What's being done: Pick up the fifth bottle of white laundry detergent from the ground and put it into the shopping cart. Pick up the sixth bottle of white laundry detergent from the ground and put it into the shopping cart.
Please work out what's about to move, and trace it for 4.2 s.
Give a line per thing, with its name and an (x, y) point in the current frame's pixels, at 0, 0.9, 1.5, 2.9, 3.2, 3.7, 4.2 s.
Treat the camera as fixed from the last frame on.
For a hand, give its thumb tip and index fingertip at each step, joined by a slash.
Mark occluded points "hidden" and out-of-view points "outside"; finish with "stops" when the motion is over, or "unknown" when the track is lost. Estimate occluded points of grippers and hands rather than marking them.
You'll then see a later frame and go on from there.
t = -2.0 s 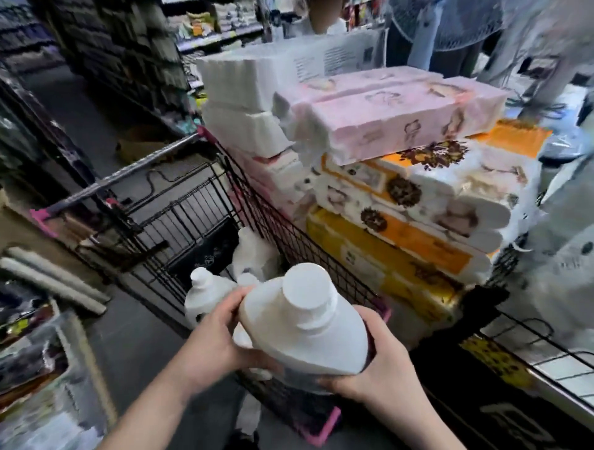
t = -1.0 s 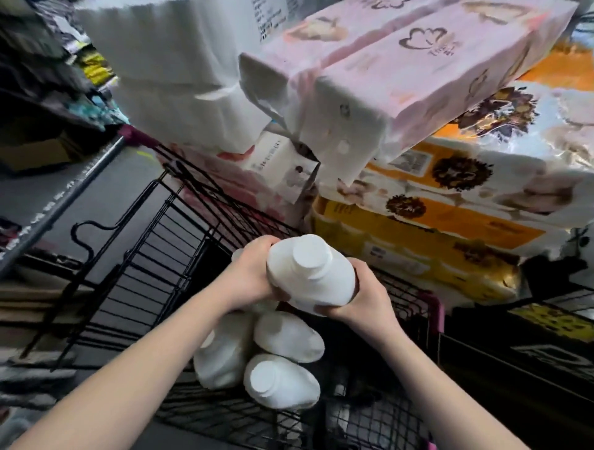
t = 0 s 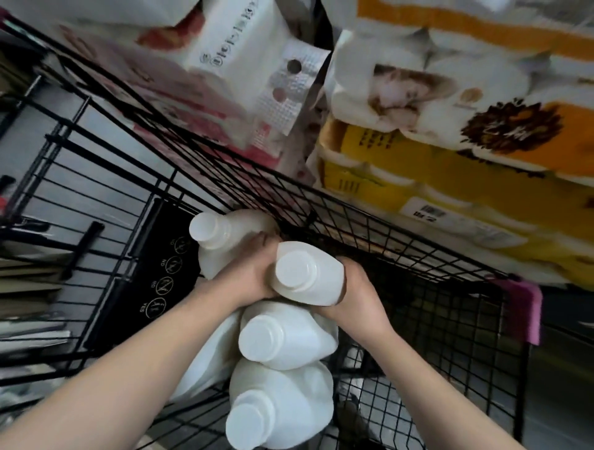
white laundry detergent bottle: (307, 276) (309, 281) (309, 281) (315, 299) (340, 317) (416, 347) (518, 382)
black wire shopping cart with pink corners: (251, 302) (251, 302) (251, 302) (218, 310) (240, 327) (315, 363) (425, 393)

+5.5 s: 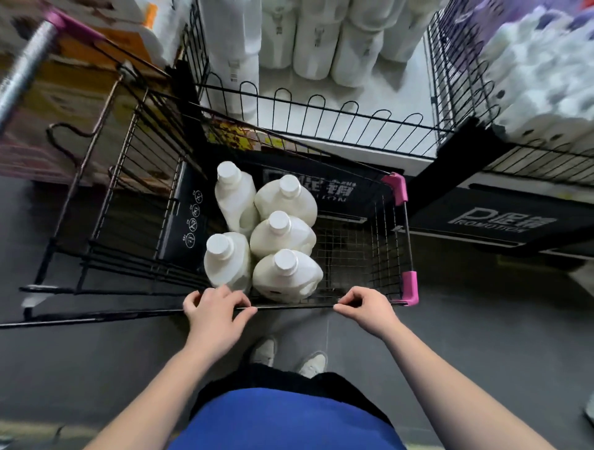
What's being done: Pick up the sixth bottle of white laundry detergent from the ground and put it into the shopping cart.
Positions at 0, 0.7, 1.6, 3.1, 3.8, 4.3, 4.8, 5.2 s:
white laundry detergent bottle: (287, 199) (409, 213) (498, 227) hidden hidden hidden hidden hidden
black wire shopping cart with pink corners: (232, 213) (369, 228) (470, 243) outside hidden hidden hidden hidden
left hand: (254, 303)/(247, 309) (361, 312)/(360, 318) (470, 322)/(460, 327) outside outside outside outside outside
right hand: (334, 309)/(342, 310) (439, 315)/(440, 315) (525, 317)/(524, 317) outside outside outside outside outside

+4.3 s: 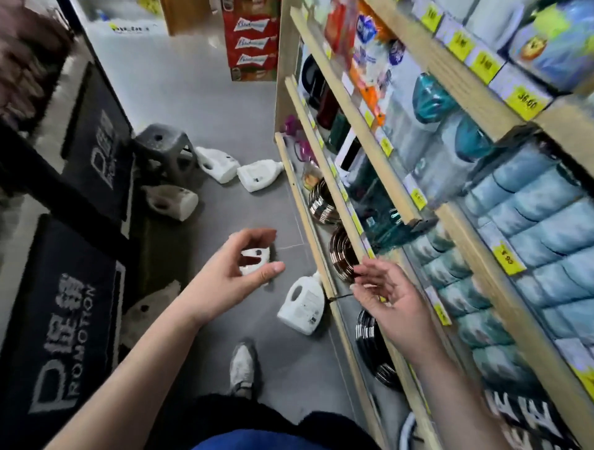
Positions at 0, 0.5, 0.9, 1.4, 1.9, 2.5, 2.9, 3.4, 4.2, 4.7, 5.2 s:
white laundry detergent bottle: (303, 304) (303, 304) (303, 304) (304, 304) (293, 307) (285, 312) (295, 273) (293, 272) (295, 230) (253, 152) (130, 203)
left hand: (282, 264)/(276, 236) (289, 241)/(282, 231) (296, 283)/(286, 276) (297, 304)/(289, 299) (289, 291)/(277, 292) (289, 294)/(278, 292) (293, 274)/(286, 257) (286, 282)/(286, 260) (285, 247)/(282, 212) (235, 194)/(221, 125) (148, 256)/(60, 180)
right hand: (354, 289)/(360, 262) (319, 262)/(326, 250) (311, 278)/(315, 289) (309, 293)/(320, 299) (297, 289)/(305, 298) (291, 297)/(303, 301) (299, 277)/(311, 269) (292, 287)/(304, 269) (294, 257)/(310, 230) (261, 200)/(286, 136) (192, 257)/(163, 169)

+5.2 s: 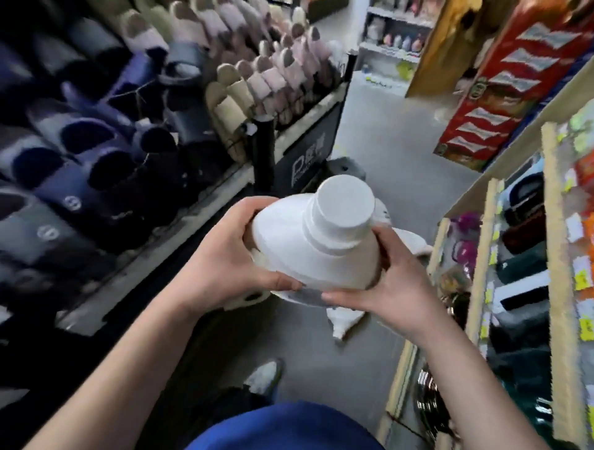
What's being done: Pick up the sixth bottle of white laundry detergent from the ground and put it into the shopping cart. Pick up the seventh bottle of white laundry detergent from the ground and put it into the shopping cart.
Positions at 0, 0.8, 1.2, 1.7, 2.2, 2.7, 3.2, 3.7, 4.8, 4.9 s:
white laundry detergent bottle: (316, 243) hidden hidden hidden hidden outside outside hidden hidden hidden
right hand: (322, 302)/(349, 229) outside unknown

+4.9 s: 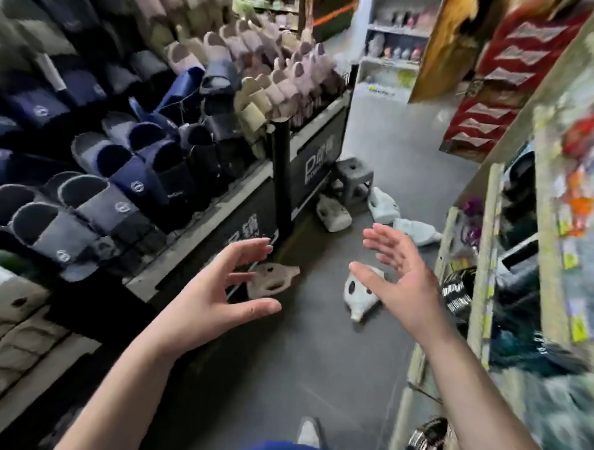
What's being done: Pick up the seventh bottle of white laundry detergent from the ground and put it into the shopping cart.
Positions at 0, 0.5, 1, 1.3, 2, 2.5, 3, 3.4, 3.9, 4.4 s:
white laundry detergent bottle: (363, 291) (363, 291) (363, 291) (363, 291) (364, 290) (365, 290) (364, 296) (360, 302) (354, 300) (366, 264)
left hand: (277, 303)/(269, 241) (364, 208)/(359, 181) (378, 167)/(370, 159) (376, 201)/(364, 196) (368, 298)/(348, 302) (359, 294)/(347, 283) (358, 277)/(339, 278) (361, 282)/(351, 277) (359, 282)/(352, 288) (365, 264)/(358, 254)
right hand: (347, 267)/(370, 228) (412, 226)/(434, 201) (402, 184)/(418, 170) (397, 203)/(407, 194) (359, 276)/(364, 265) (367, 276)/(383, 272) (367, 281)/(378, 280) (365, 292)/(373, 303) (361, 284)/(369, 290) (369, 265)/(381, 259)

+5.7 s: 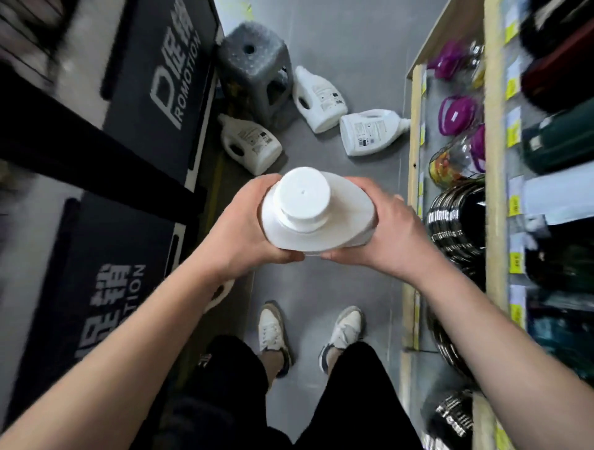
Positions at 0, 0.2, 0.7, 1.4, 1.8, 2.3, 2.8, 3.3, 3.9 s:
white laundry detergent bottle: (316, 213) (302, 186) hidden hidden hidden hidden hidden hidden hidden
left hand: (306, 253)/(295, 182) (281, 283)/(251, 101) unknown
right hand: (321, 257)/(334, 186) (309, 299)/(354, 123) unknown

